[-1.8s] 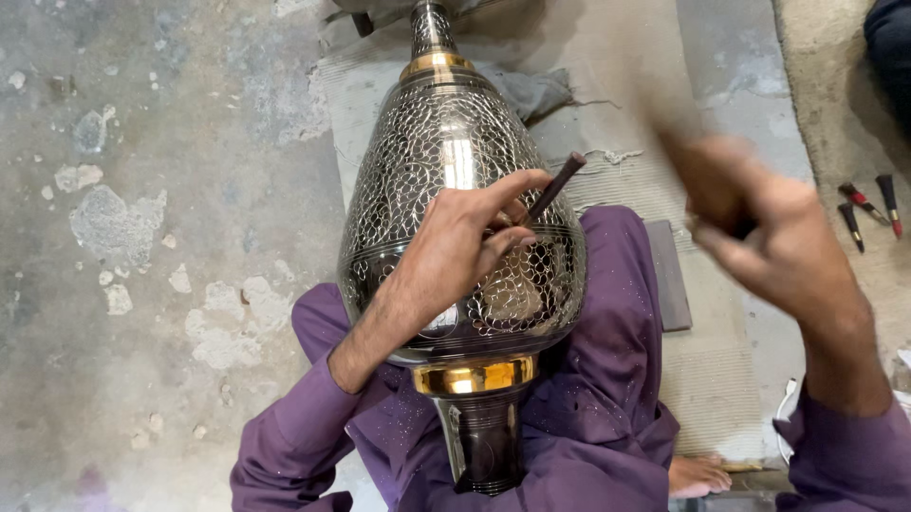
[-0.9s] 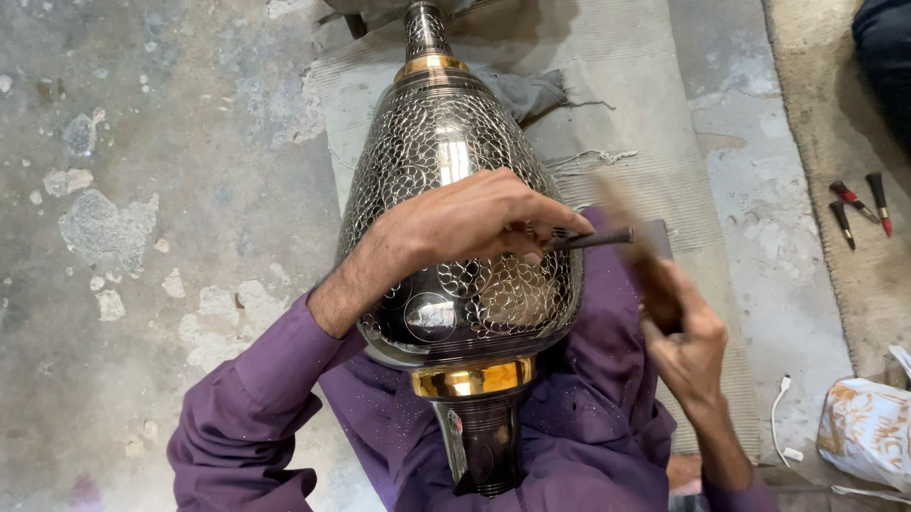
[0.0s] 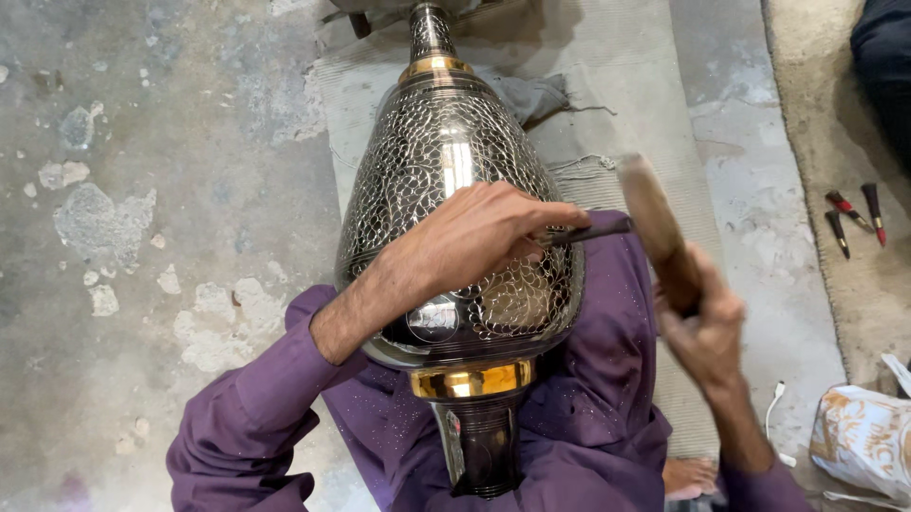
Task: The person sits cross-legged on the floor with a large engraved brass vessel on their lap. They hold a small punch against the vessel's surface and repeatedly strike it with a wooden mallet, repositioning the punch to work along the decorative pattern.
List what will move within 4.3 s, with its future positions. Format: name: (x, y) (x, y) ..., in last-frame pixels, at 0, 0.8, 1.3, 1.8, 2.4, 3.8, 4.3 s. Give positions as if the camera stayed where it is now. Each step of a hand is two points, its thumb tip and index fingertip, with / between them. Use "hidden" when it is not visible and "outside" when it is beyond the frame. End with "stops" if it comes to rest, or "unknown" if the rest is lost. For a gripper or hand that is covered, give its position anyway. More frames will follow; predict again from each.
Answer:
small dark metal punch: (588, 232) (539, 192) (529, 189) (524, 193) (522, 174) (563, 192) (581, 231)
flat wooden mallet: (660, 238) (629, 141) (599, 121) (611, 120) (621, 118) (652, 211) (711, 255)
left hand: (534, 245)/(580, 213) (522, 232)/(528, 178) (515, 235)/(522, 182) (515, 240)/(516, 190) (515, 224)/(517, 169) (533, 231)/(565, 177) (533, 251)/(583, 216)
right hand: (662, 296)/(680, 249) (691, 203)/(690, 135) (676, 185)/(659, 118) (671, 192)/(665, 123) (666, 198)/(666, 114) (675, 278)/(682, 230) (655, 293)/(678, 255)

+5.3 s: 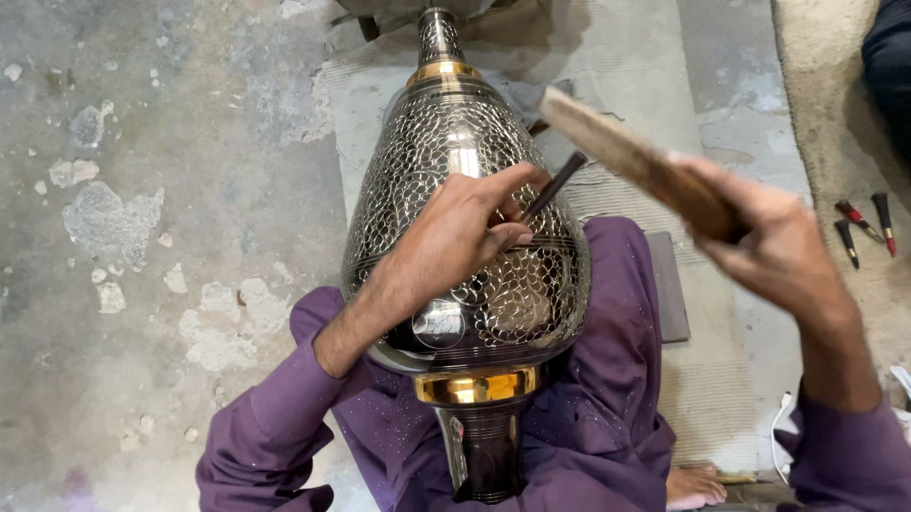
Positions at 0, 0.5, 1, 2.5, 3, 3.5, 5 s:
small dark metal punch: (555, 186) (523, 185) (515, 184) (510, 197) (525, 201) (497, 173) (516, 167)
flat wooden mallet: (643, 166) (610, 136) (684, 58) (636, 73) (665, 91) (607, 127) (626, 117)
left hand: (529, 222)/(545, 183) (517, 232)/(517, 182) (514, 231)/(509, 178) (513, 236)/(503, 189) (519, 241)/(518, 197) (509, 215)/(496, 156) (518, 215)/(515, 153)
right hand: (689, 232)/(677, 166) (704, 180)/(666, 118) (706, 133)/(699, 34) (682, 137)/(675, 57) (691, 157)/(692, 91) (660, 195)/(650, 118) (726, 154)/(679, 92)

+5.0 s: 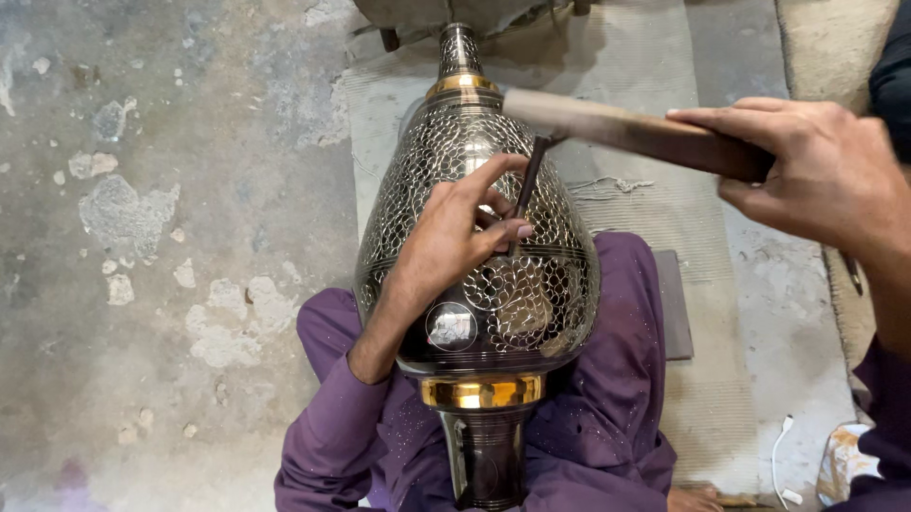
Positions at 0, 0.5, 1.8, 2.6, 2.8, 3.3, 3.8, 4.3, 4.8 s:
small dark metal punch: (530, 179) (542, 182) (505, 183) (509, 175) (547, 181) (569, 191) (543, 178) (541, 178) (572, 193)
flat wooden mallet: (638, 135) (653, 140) (645, 56) (659, 131) (678, 116) (713, 159) (687, 171) (686, 133) (744, 150)
left hand: (529, 226)/(528, 166) (531, 230)/(543, 162) (516, 217)/(505, 170) (514, 213)/(507, 162) (540, 224)/(547, 170) (541, 238)/(566, 182) (540, 227)/(541, 172) (542, 225)/(538, 171) (545, 236)/(571, 184)
right hand: (735, 175)/(690, 114) (735, 183)/(696, 120) (724, 120)/(695, 36) (758, 169)/(700, 104) (731, 195)/(722, 115) (716, 239)/(735, 169) (735, 244)/(726, 166) (747, 202)/(728, 127) (724, 237)/(753, 163)

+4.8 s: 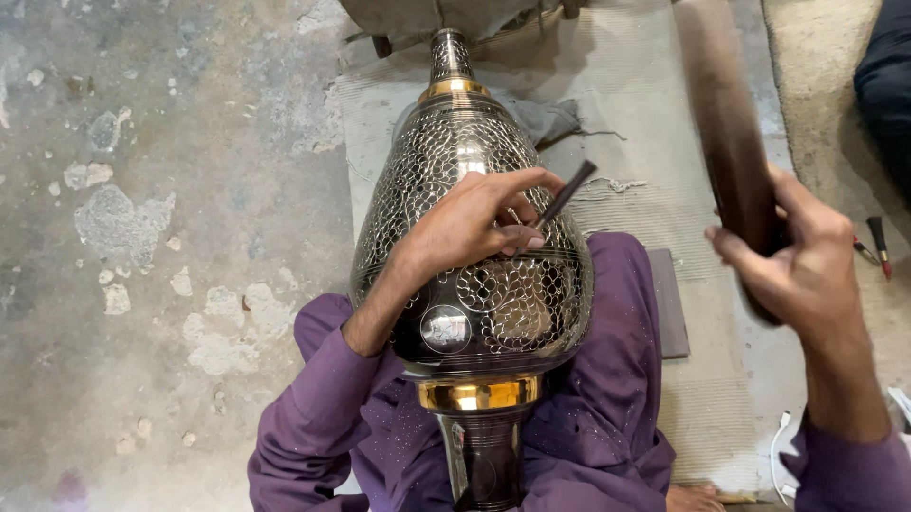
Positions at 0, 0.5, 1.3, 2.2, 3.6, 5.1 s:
small dark metal punch: (565, 195) (570, 199) (446, 187) (461, 211) (466, 214) (476, 225)
flat wooden mallet: (733, 149) (758, 182) (702, 322) (567, 117) (545, 150) (540, 163)
left hand: (539, 237)/(564, 185) (540, 235)/(569, 184) (455, 230)/(445, 174) (476, 248)/(457, 199) (479, 244)/(461, 205) (488, 261)/(471, 219)
right hand: (716, 235)/(742, 161) (731, 259)/(765, 198) (618, 340)/(637, 321) (658, 183)/(636, 96) (659, 170)/(567, 111) (667, 194)/(595, 132)

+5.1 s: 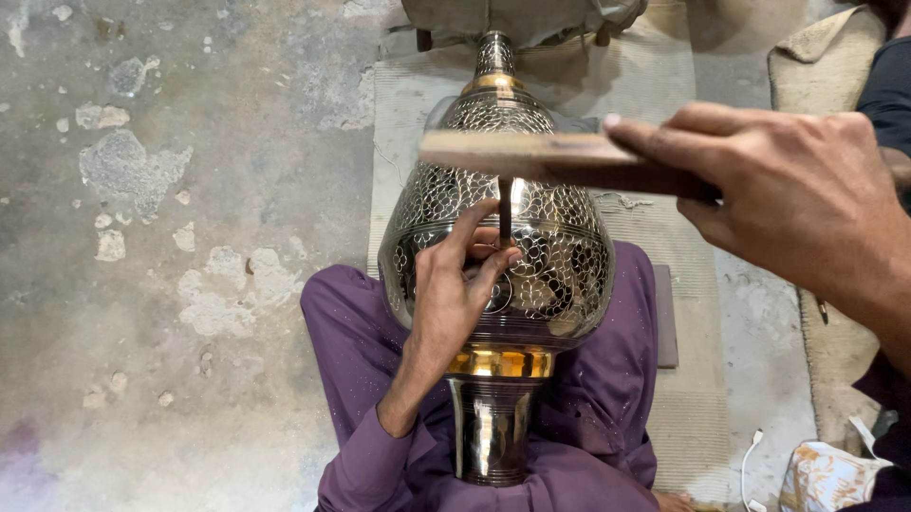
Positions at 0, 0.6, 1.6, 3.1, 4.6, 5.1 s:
small dark metal punch: (505, 210) (506, 217) (524, 241) (568, 192) (568, 197) (578, 213)
flat wooden mallet: (576, 159) (562, 105) (652, 189) (682, 176) (614, 227) (741, 188)
left hand: (512, 246)/(502, 205) (514, 256)/(503, 212) (520, 271)/(523, 227) (533, 225)/(575, 175) (534, 231)/(568, 181) (542, 243)/(582, 196)
right hand: (689, 201)/(632, 136) (670, 196)/(632, 94) (714, 257)/(689, 167) (697, 258)/(721, 203) (667, 272)/(666, 226) (686, 274)/(715, 229)

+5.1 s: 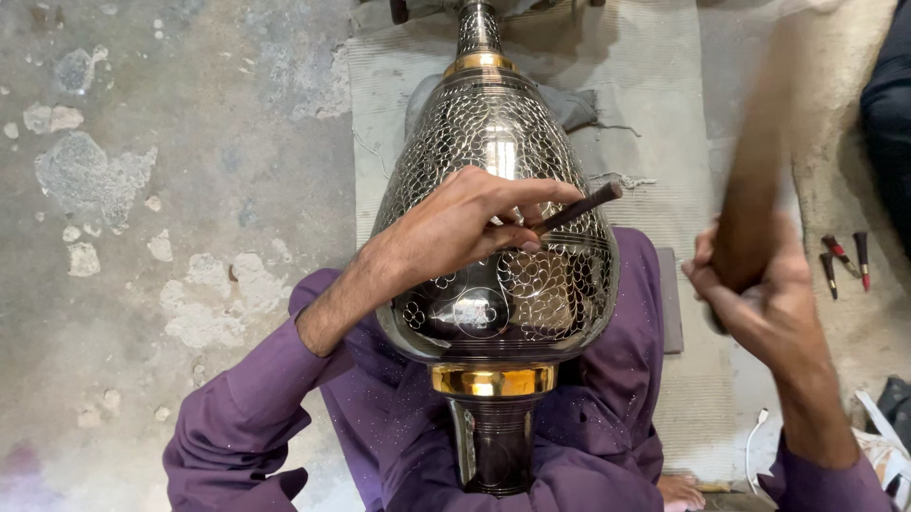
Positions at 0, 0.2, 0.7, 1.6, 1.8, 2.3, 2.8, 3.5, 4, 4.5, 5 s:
small dark metal punch: (578, 210) (583, 217) (585, 260) (553, 197) (535, 186) (488, 180) (505, 179) (553, 192) (559, 198) (571, 221) (581, 273)
flat wooden mallet: (754, 171) (779, 181) (722, 295) (769, 125) (647, 114) (541, 78) (568, 113) (651, 153) (656, 162) (689, 191) (805, 314)
left hand: (540, 244)/(582, 192) (536, 245)/(584, 199) (534, 266)/(588, 243) (520, 235)/(548, 184) (512, 225)/(530, 173) (500, 223)/(489, 173) (513, 220)/(505, 167) (525, 229)/(552, 183) (531, 232)/(557, 189) (531, 254)/(571, 207) (518, 262)/(574, 255)
right hand: (694, 265)/(725, 216) (687, 271)/(718, 238) (679, 286)/(709, 272) (699, 217)/(743, 145) (716, 189)/(717, 113) (663, 130)/(625, 56) (685, 152)/(648, 81) (722, 212)/(728, 148) (700, 231)/(714, 175) (693, 246)/(724, 205) (682, 279)/(707, 263)

